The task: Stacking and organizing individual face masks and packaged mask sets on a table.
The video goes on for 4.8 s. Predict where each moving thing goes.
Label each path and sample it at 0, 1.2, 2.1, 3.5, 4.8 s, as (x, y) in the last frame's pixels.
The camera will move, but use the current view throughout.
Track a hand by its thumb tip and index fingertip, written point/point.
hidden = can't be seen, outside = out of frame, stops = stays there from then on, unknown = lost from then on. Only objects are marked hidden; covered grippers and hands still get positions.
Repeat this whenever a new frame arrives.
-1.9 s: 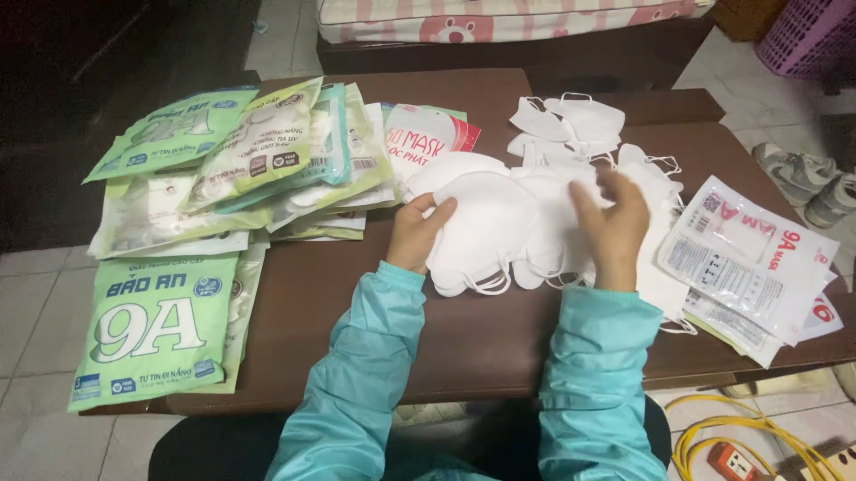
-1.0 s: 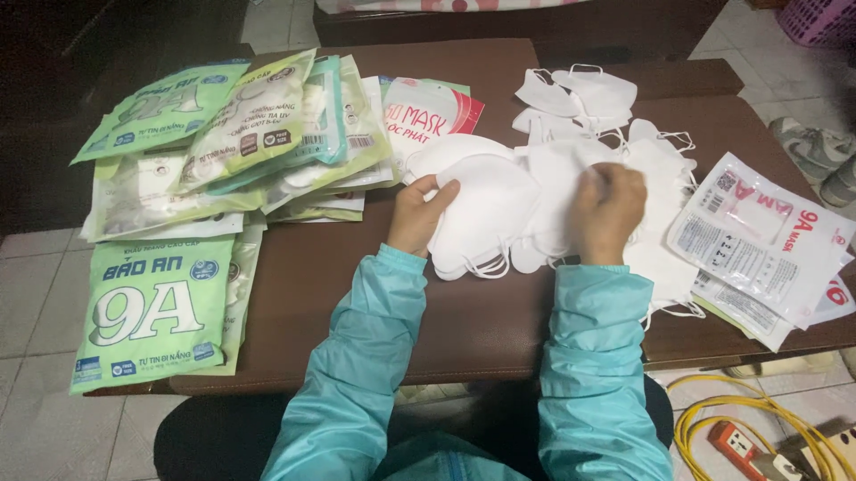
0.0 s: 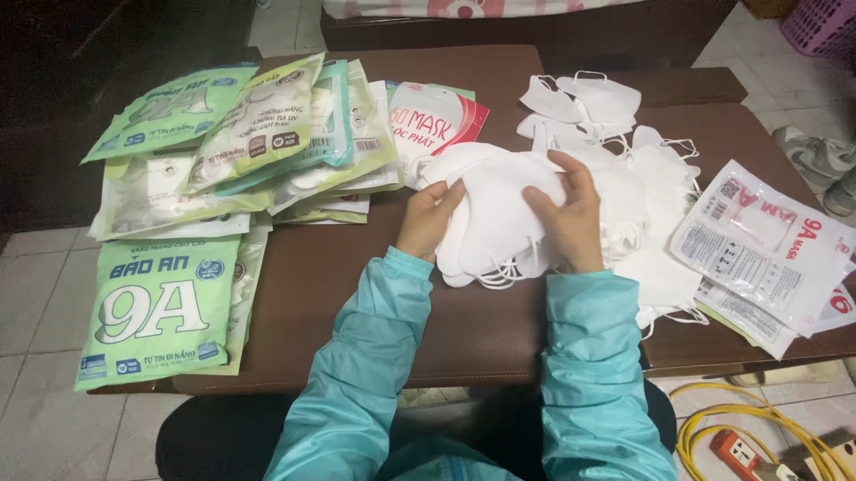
stack of white face masks: (487, 224) (479, 212) (479, 212) (482, 211) (471, 206)
white face mask: hidden (568, 199) (485, 202) hidden hidden
white face mask: hidden hidden (562, 193) (492, 201) (473, 199)
left hand: (461, 184)/(466, 189) (445, 179)/(448, 172) (453, 185)/(423, 141) (478, 190)/(472, 179) (452, 172)/(449, 171)
right hand: (529, 189)/(556, 152) (608, 170)/(619, 175) (564, 170)/(570, 173) (536, 182)/(538, 177) (598, 198)/(630, 178)

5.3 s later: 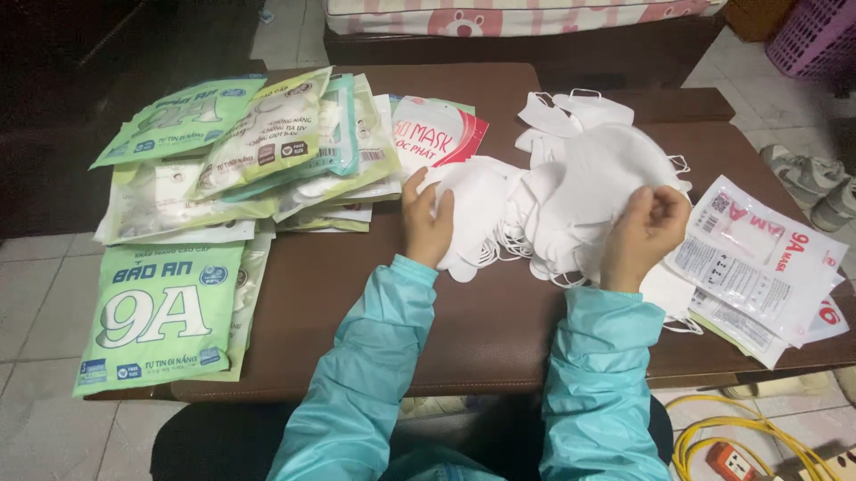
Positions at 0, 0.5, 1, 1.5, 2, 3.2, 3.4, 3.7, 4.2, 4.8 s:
white face mask: (605, 176) (491, 201) hidden hidden hidden hidden hidden hidden hidden hidden
white face mask: hidden (585, 198) (572, 209) (582, 201) (489, 208) hidden hidden hidden hidden hidden
white face mask: hidden hidden hidden hidden (564, 214) (492, 211) hidden hidden hidden hidden
white face mask: hidden hidden hidden hidden hidden (567, 205) (567, 205) (567, 205) (574, 196) (491, 203)
left hand: (447, 194)/(445, 188) (448, 193)/(461, 193) (459, 202)/(459, 168) (461, 186)/(465, 182) (467, 200)/(445, 171) (469, 193)/(469, 193) (468, 197)/(466, 196) (469, 198)/(468, 198) (462, 202)/(460, 202) (468, 193)/(475, 189)
right hand: (649, 190)/(656, 190) (526, 198)/(532, 194) (601, 205)/(652, 188) (621, 189)/(628, 189) (594, 190)/(605, 192) (589, 188)/(597, 188) (576, 209)/(623, 189) (575, 215)/(650, 181) (607, 196)/(614, 193) (520, 204)/(527, 201)

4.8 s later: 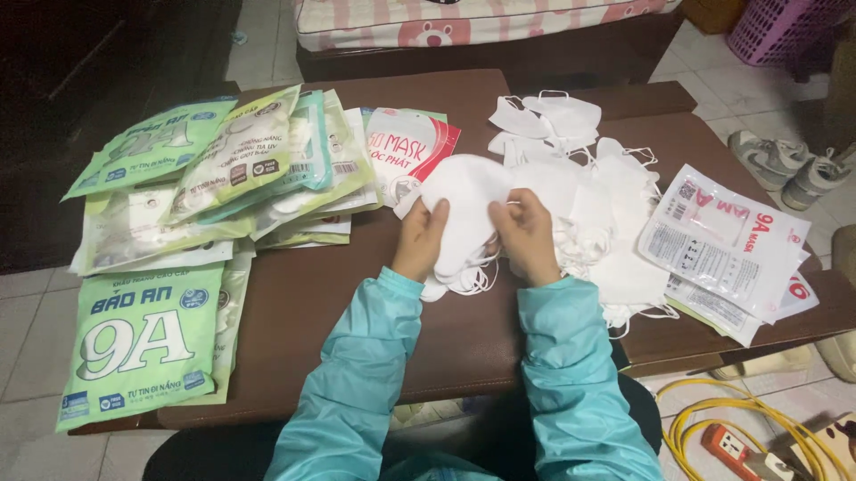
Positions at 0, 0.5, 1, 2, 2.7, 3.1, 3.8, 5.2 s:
white face mask: hidden (539, 206) (532, 178) (462, 211) hidden hidden hidden hidden
white face mask: hidden hidden hidden (549, 197) (464, 216) hidden hidden hidden
left hand: (441, 199)/(448, 194) (434, 212)/(402, 166) (431, 193)/(435, 185) (440, 214)/(445, 196) (449, 206)/(451, 210) (444, 207)/(438, 211) (432, 198)/(435, 190) (436, 213)/(438, 200)
right hand: (494, 205)/(500, 202) (550, 208)/(596, 182) (558, 185)/(566, 187) (588, 188)/(594, 186) (534, 198)/(565, 176) (571, 187)/(574, 186) (552, 188)/(554, 186) (631, 196)/(634, 194)

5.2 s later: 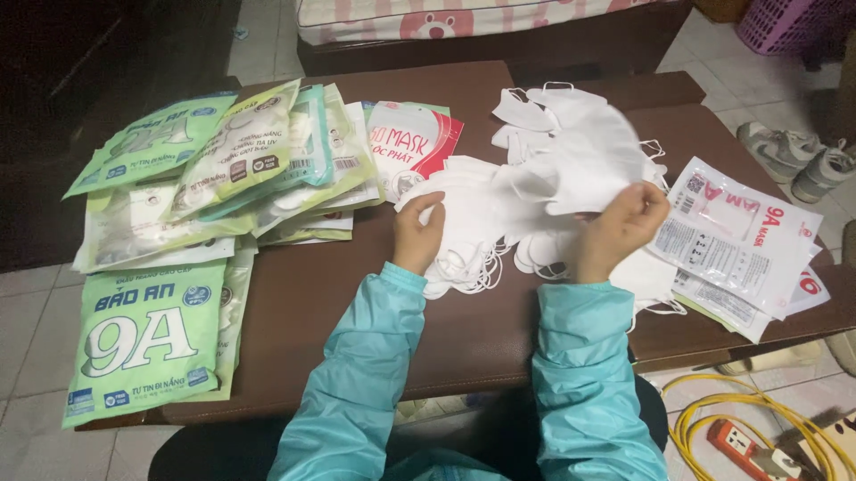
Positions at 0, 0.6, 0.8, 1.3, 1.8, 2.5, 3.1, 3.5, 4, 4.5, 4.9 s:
white face mask: (588, 160) (469, 215) hidden hidden hidden hidden hidden hidden hidden hidden hidden
white face mask: hidden hidden (537, 204) (575, 177) (471, 215) hidden hidden hidden hidden hidden hidden
white face mask: hidden hidden hidden hidden hidden (564, 201) (472, 212) hidden hidden hidden hidden
left hand: (439, 208)/(442, 195) (448, 204)/(447, 193) (439, 206)/(420, 171) (434, 200)/(436, 190) (447, 205)/(443, 184) (440, 206)/(444, 194) (447, 204)/(450, 192) (437, 207)/(431, 177) (450, 203)/(451, 195) (430, 204)/(431, 192) (431, 206)/(436, 192)
right hand: (639, 190)/(643, 188) (552, 184)/(561, 180) (538, 211)/(565, 192) (624, 181)/(626, 185) (547, 182)/(558, 173) (568, 200)/(569, 195) (462, 222)/(460, 210) (558, 224)/(566, 213) (489, 211)/(489, 211) (534, 205)/(551, 191) (582, 194)/(584, 195)

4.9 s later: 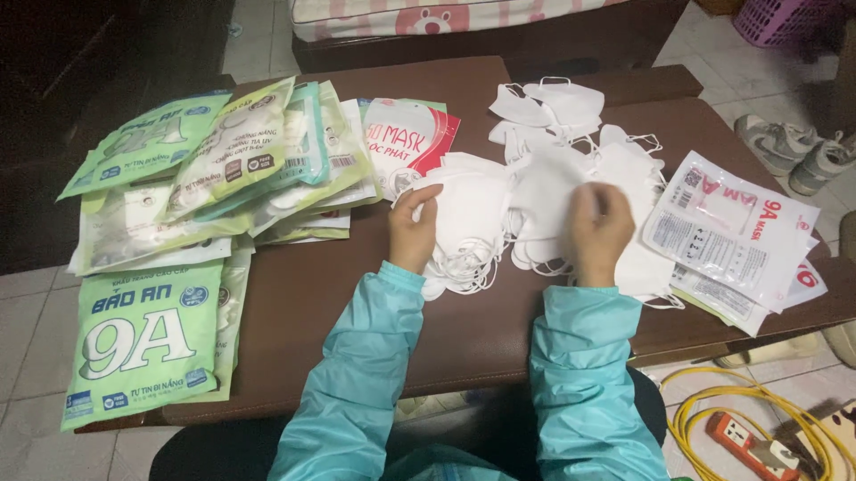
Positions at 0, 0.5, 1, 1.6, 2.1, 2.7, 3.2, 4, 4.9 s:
stack of white face masks: (465, 216) (464, 224) (460, 214) (409, 205) (449, 215) (476, 216) (468, 238) (476, 232) (474, 228)
white face mask: (551, 194) (466, 224) hidden hidden hidden hidden hidden hidden hidden
white face mask: hidden hidden hidden hidden (616, 254) (642, 241) (468, 245) hidden hidden
left hand: (434, 200)/(439, 186) (459, 204)/(452, 193) (427, 193)/(424, 173) (431, 189)/(432, 169) (428, 193)/(433, 176) (451, 195)/(451, 180) (468, 213)/(464, 207) (452, 207)/(452, 193) (450, 202)/(444, 184)
right hand: (584, 187)/(586, 187) (487, 207)/(491, 198) (550, 190)/(554, 186) (511, 203)/(515, 195) (617, 250)/(647, 240) (681, 245)/(688, 239) (491, 222)/(499, 212) (653, 273)/(679, 259) (530, 265)/(534, 230)

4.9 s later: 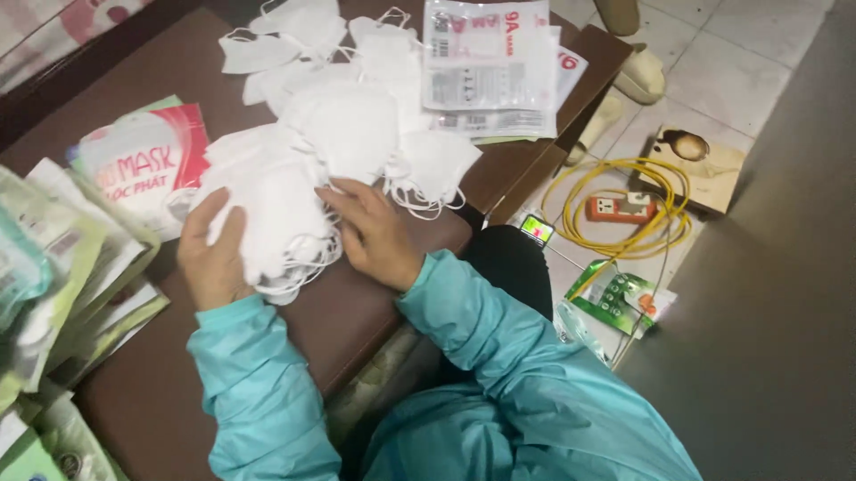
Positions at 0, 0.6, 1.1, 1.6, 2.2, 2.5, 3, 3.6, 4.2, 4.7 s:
stack of white face masks: (274, 220) (215, 191) (216, 219) (237, 211) (191, 230) (195, 225) (200, 221) stops
left hand: (239, 209)/(220, 196) (211, 230)/(180, 204) (242, 229)/(115, 204) (262, 230)/(130, 194) (167, 227)/(137, 219) (155, 220)/(154, 207) (166, 216)/(170, 201) (160, 212)/(184, 194) (166, 209)/(188, 197) (165, 213)/(181, 194)
right hand: (345, 219)/(318, 189) (242, 201)/(246, 184) (264, 231)/(258, 210) (270, 231)/(274, 214) (254, 219)/(215, 175) (255, 216)/(230, 188) (248, 211)/(220, 177) (235, 210)/(222, 196) (246, 232)/(227, 202) (232, 215)/(196, 152)

